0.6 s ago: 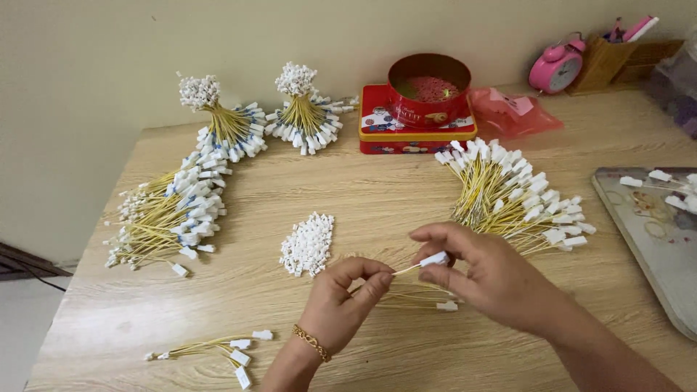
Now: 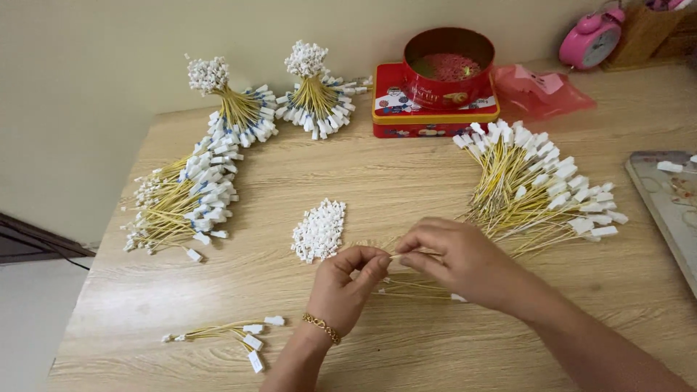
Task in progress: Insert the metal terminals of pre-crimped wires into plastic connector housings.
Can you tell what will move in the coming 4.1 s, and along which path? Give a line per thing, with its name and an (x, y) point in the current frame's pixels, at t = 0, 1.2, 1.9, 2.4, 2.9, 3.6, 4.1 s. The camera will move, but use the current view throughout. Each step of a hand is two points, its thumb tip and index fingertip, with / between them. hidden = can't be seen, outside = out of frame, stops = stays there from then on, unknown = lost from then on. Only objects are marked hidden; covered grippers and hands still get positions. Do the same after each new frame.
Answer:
yellow wire with white connector: (401, 256) (398, 246) (407, 239) (406, 244) (404, 245) stops
left hand: (384, 260)/(388, 261) (339, 234)/(337, 222) (344, 209)/(340, 206) (378, 246)/(386, 237) (377, 248)/(384, 241) (382, 248)/(389, 251) (380, 251)/(389, 242)
right hand: (404, 264)/(403, 253) (396, 253)/(398, 251) (402, 242)/(406, 246) (405, 247)/(406, 249) (405, 245)/(407, 252) (400, 252)/(405, 248) (406, 251)/(409, 253)

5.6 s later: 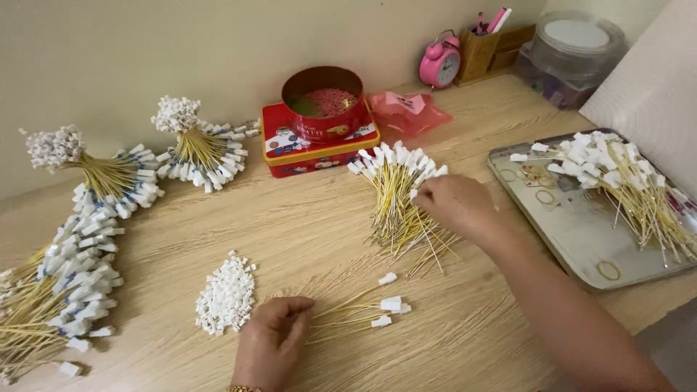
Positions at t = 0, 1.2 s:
yellow wire with white connector: (421, 223) (319, 279)
left hand: (305, 316)/(307, 305) (318, 292)/(320, 282)
right hand: (413, 199)/(422, 197) (330, 279)/(318, 275)

